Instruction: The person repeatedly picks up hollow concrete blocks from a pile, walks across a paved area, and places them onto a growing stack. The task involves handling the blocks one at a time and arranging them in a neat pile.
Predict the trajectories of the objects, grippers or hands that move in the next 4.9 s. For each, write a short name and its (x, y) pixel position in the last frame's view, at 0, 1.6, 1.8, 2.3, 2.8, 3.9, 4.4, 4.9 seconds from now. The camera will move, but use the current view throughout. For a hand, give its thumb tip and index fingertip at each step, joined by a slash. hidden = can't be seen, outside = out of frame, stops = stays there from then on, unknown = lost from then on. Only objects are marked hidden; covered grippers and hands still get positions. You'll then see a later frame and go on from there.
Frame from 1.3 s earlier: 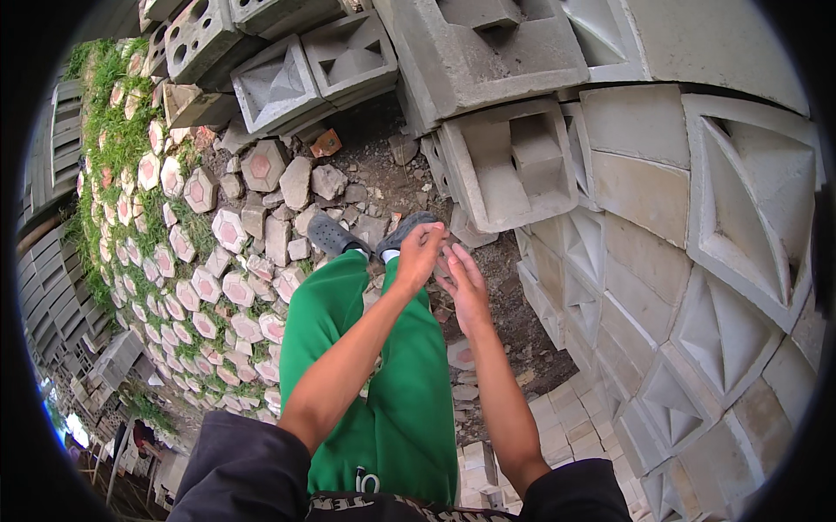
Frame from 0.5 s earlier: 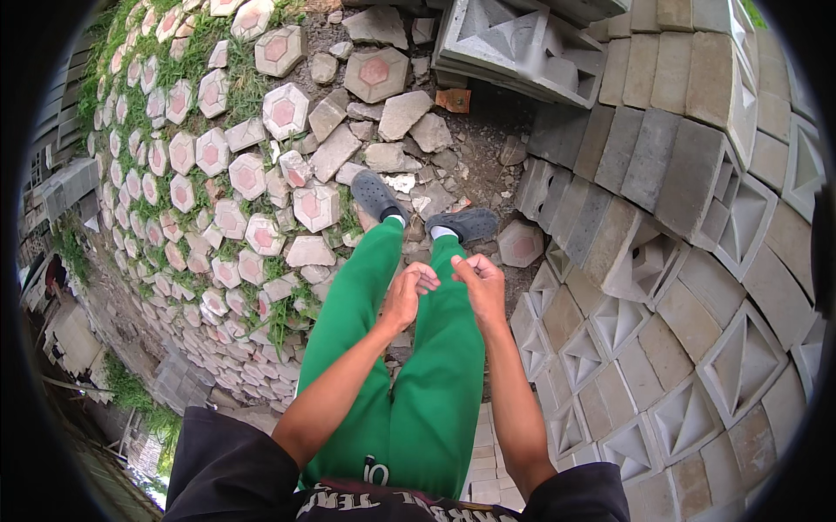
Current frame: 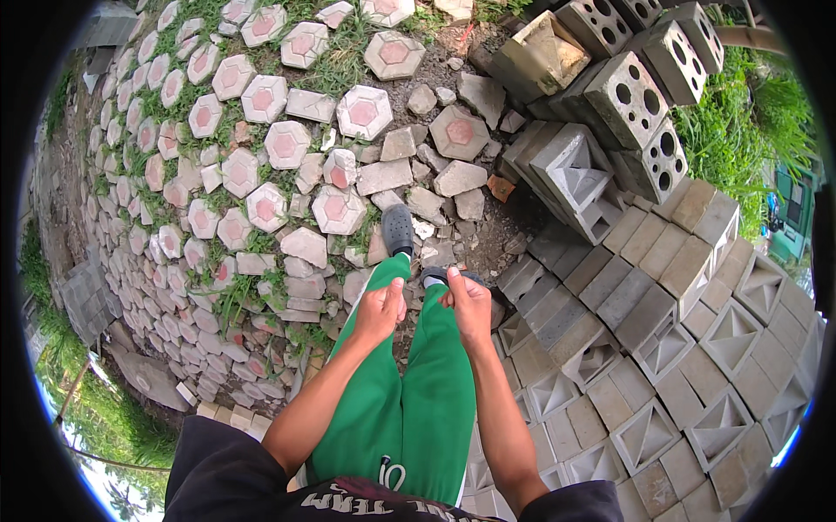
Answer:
left hand: (398, 279)/(397, 311) (143, 343)/(180, 363) (126, 358)/(147, 363) (72, 305)/(79, 319) (45, 202)/(49, 209) unknown
right hand: (453, 270)/(449, 300) (203, 114)/(236, 143) (133, 140)/(150, 148) (52, 201)/(53, 191) unknown

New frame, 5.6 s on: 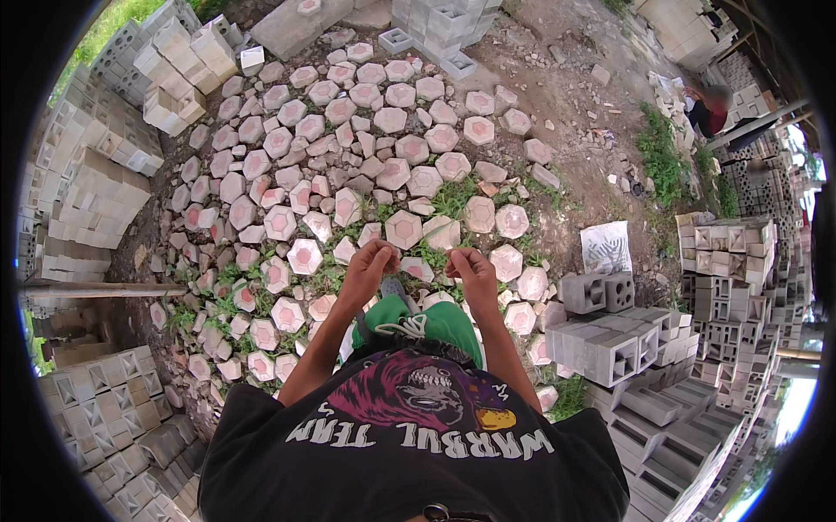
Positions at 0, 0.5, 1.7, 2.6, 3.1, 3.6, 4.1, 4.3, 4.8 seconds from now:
left hand: (386, 248)/(395, 257) (404, 190)/(396, 190) (356, 31)/(352, 43) outside outside outside outside outside outside
right hand: (456, 255)/(449, 256) (436, 176)/(441, 185) (413, 29)/(415, 39) outside outside outside outside outside outside

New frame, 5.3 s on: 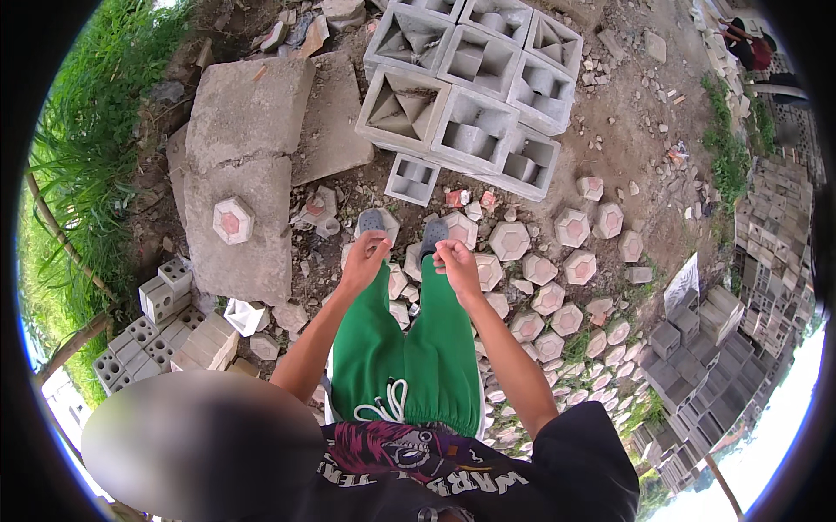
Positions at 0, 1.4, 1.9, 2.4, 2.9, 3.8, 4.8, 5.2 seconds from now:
gray square hollow concrete block: (411, 179) (410, 176) (408, 182) (406, 189) (408, 193) (410, 212) (503, 359) (520, 394)
left hand: (387, 242)/(385, 237) (399, 163)/(394, 154) (397, 169)/(390, 162) (379, 163)/(390, 165) (376, 174)/(391, 173) (365, 186)/(382, 185) (557, 323)/(544, 320) (570, 366)/(554, 372)
right hand: (440, 245)/(438, 248) (424, 175)/(435, 172) (424, 182)/(431, 171) (425, 186)/(430, 176) (442, 178)/(427, 182) (450, 189)/(440, 192) (521, 403)/(520, 370) (520, 439)/(520, 410)

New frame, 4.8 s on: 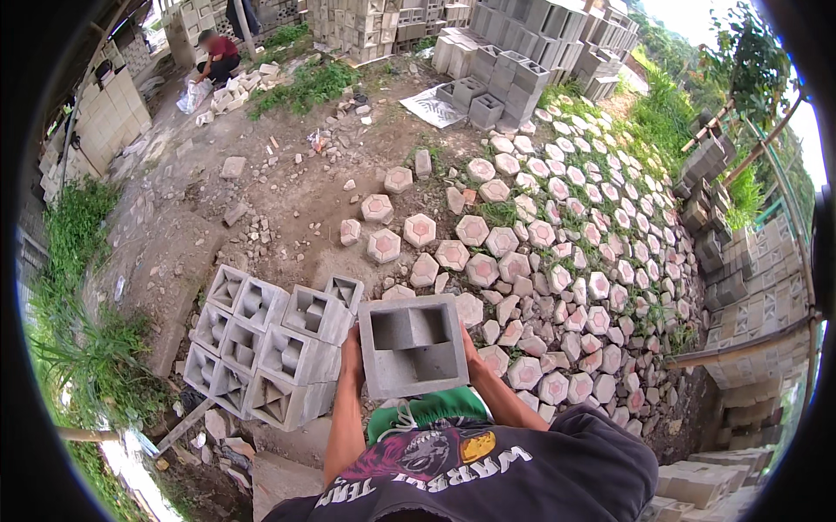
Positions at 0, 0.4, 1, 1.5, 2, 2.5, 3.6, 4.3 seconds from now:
gray square hollow concrete block: (411, 346) (463, 314) (534, 280) (576, 258) (623, 263) (658, 259) (705, 249) (720, 244)
left hand: (354, 322)/(371, 321) (419, 282)/(437, 288) (521, 229)/(527, 245) (573, 213)/(569, 233) (627, 224)/(619, 241) (661, 224)/(653, 238) (707, 224)/(702, 235) (719, 223)/(715, 232)
right hand: (459, 318)/(435, 321) (515, 300)/(489, 304) (576, 298)/(556, 290) (606, 283)/(592, 276) (645, 290)/(631, 283) (677, 284)/(666, 278) (717, 269)/(708, 266) unknown

